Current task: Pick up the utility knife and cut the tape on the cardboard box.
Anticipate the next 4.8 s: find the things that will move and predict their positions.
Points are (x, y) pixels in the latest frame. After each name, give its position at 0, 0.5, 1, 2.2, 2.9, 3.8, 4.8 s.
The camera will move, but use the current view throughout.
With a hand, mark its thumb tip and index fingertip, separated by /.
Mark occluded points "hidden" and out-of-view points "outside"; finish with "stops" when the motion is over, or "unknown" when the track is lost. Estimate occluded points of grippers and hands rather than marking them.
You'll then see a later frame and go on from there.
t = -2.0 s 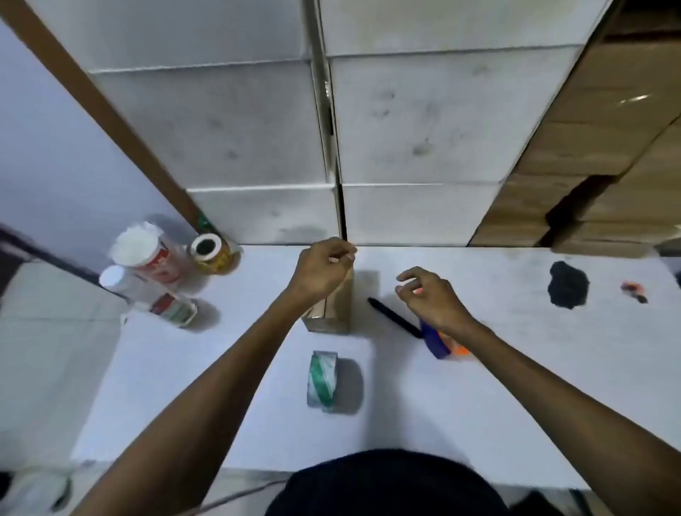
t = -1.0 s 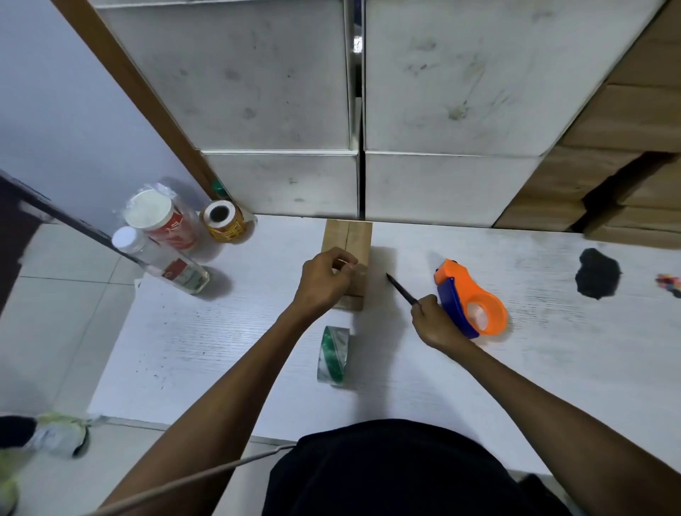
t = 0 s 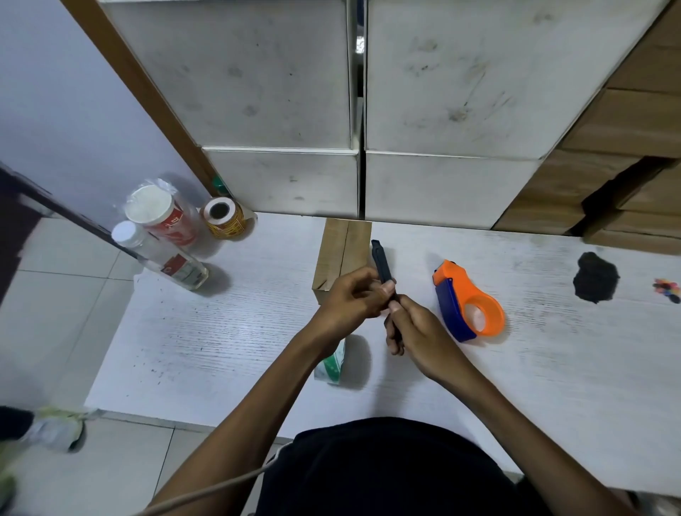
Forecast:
black utility knife: (385, 277) (381, 277) (388, 286) (349, 320) (353, 323) (359, 320) (422, 319)
left hand: (392, 283)/(390, 292) (381, 286)/(392, 289) (362, 289)/(353, 270) (334, 370)/(337, 269) (331, 366)/(338, 268) (328, 368)/(336, 268) (330, 389)/(323, 308)
right hand: (389, 302)/(386, 324) (391, 294)/(375, 315) (398, 304)/(388, 321) (362, 324)/(366, 325) (356, 319)/(358, 313) (369, 313)/(375, 321) (429, 328)/(438, 331)

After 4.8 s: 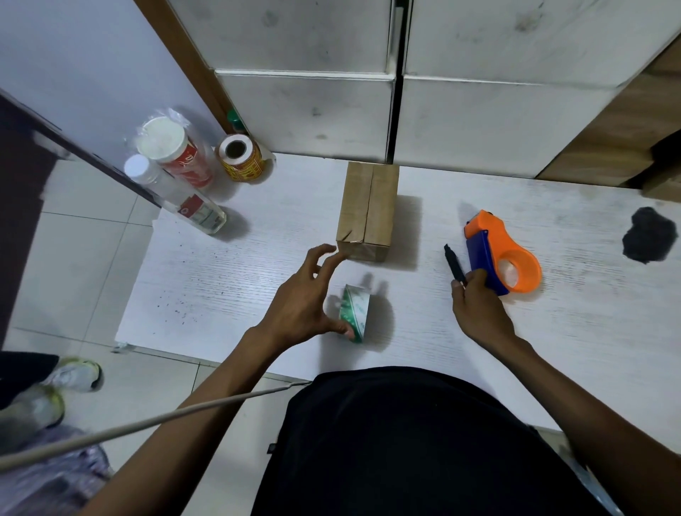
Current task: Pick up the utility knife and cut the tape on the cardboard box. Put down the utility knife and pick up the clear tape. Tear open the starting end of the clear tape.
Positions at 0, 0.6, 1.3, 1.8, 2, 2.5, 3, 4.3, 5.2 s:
clear tape roll with green and white core: (354, 313) (355, 318) (350, 330) (359, 290) (374, 273) (394, 274) (404, 273) (417, 266) (422, 258)
left hand: (352, 337)/(348, 256) (354, 345)/(350, 299) (350, 365)/(360, 283) (369, 320)/(361, 261) (378, 298)/(369, 260) (367, 247)/(373, 255) (351, 258)/(375, 258) (413, 226)/(410, 227) (393, 226)/(393, 236)
right hand: (458, 282)/(467, 286) (443, 286)/(457, 285) (357, 338)/(356, 331) (367, 309)/(368, 301) (379, 291)/(379, 284) (390, 289)/(393, 277) (393, 268)/(386, 259) (407, 271)/(427, 299) (406, 260)/(407, 253)

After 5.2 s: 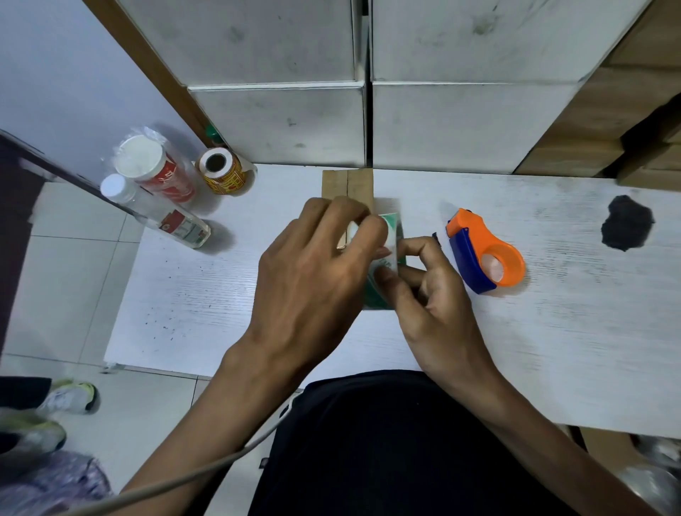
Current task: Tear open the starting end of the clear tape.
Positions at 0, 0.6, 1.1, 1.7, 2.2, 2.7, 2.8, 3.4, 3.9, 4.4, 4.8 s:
clear tape roll with green and white core: (383, 262) (380, 270) (387, 240) (389, 241) (387, 253) (364, 297) (363, 304) (367, 310) (365, 311) (364, 314) (367, 318)
left hand: (358, 231)/(360, 240) (335, 233)/(357, 251) (357, 244)/(368, 253) (367, 229)/(365, 243) (355, 240)/(367, 243) (353, 292)/(355, 289) (346, 301)/(356, 291) (355, 309)/(360, 292) (359, 316)/(360, 284) (360, 324)/(356, 318) (361, 332)/(355, 325)
right hand: (375, 264)/(377, 256) (382, 268)/(357, 254) (378, 264)/(367, 241) (379, 267)/(369, 247) (387, 286)/(373, 244) (361, 310)/(363, 282) (362, 312)/(363, 289) (376, 313)/(373, 305) (377, 317)/(375, 310) (378, 322)/(377, 315) (377, 329)/(380, 328)

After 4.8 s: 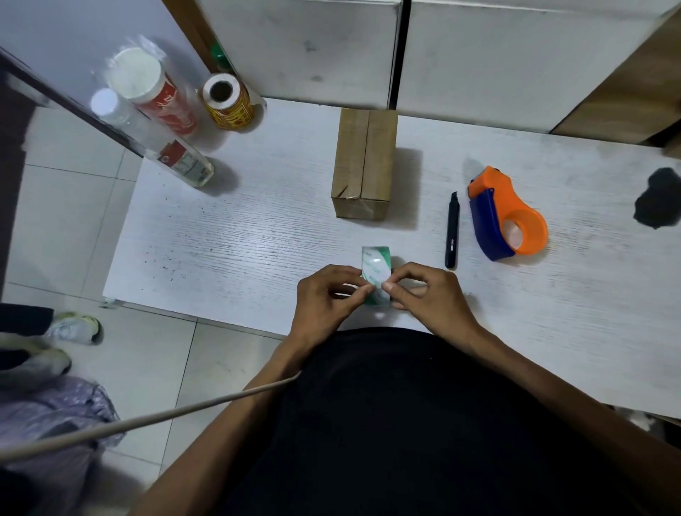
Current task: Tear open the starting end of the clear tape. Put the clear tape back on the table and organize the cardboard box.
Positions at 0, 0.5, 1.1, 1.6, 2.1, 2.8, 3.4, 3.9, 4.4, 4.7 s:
clear tape roll with green and white core: (376, 275) (380, 273) (382, 272) (380, 271) (381, 276) (374, 279) (339, 273) (322, 282) stops
left hand: (369, 288)/(363, 281) (372, 285)/(366, 284) (374, 281)/(363, 280) (372, 279)/(350, 258) (379, 300)/(376, 246) (365, 272)/(352, 268) (324, 251)/(325, 251) (318, 195)/(313, 191) (356, 193)/(357, 180) (353, 197)/(357, 184)
right hand: (386, 286)/(388, 286) (385, 287)/(390, 290) (382, 285)/(396, 294) (380, 284)/(404, 270) (388, 277)/(401, 254) (374, 289)/(388, 237) (399, 230)/(400, 226) (383, 204)/(384, 184) (371, 197)/(371, 186) (373, 206)/(375, 191)

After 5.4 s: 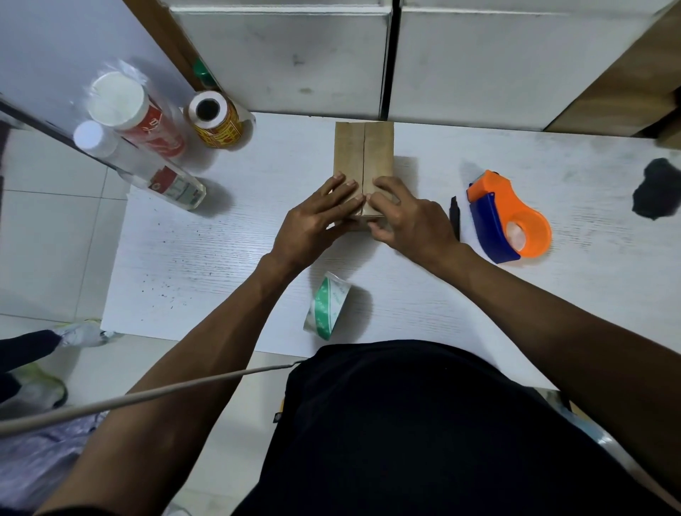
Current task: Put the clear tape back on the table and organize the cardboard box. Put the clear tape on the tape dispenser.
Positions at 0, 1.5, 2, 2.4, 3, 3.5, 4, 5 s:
black utility knife: (454, 221) (454, 221) (454, 221) (454, 221) (455, 230) (423, 237) (417, 215) (446, 212)
clear tape roll with green and white core: (328, 305) (498, 232) (527, 234) (541, 245) (580, 211) (579, 223) (561, 220) (561, 220)
left hand: (351, 218)/(356, 194) (474, 245)/(453, 194) (503, 225)/(505, 195) (506, 199)/(511, 180) (461, 254)/(441, 246) (426, 258)/(422, 260) (410, 221)/(420, 244) (442, 240)/(460, 243)
right hand: (374, 222)/(377, 203) (518, 238)/(506, 240) (551, 222)/(540, 210) (573, 218)/(557, 201) (603, 218)/(593, 220) (589, 232)/(582, 234) (596, 229)/(605, 217) (452, 209)/(427, 218)

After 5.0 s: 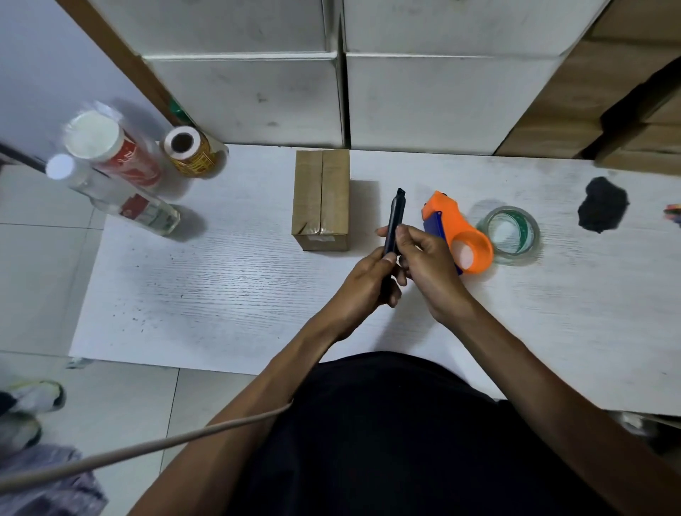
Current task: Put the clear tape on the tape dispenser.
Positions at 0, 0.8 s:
left hand: (392, 254)/(408, 257) (375, 264)/(371, 262)
right hand: (398, 225)/(376, 234) (394, 226)/(397, 223)

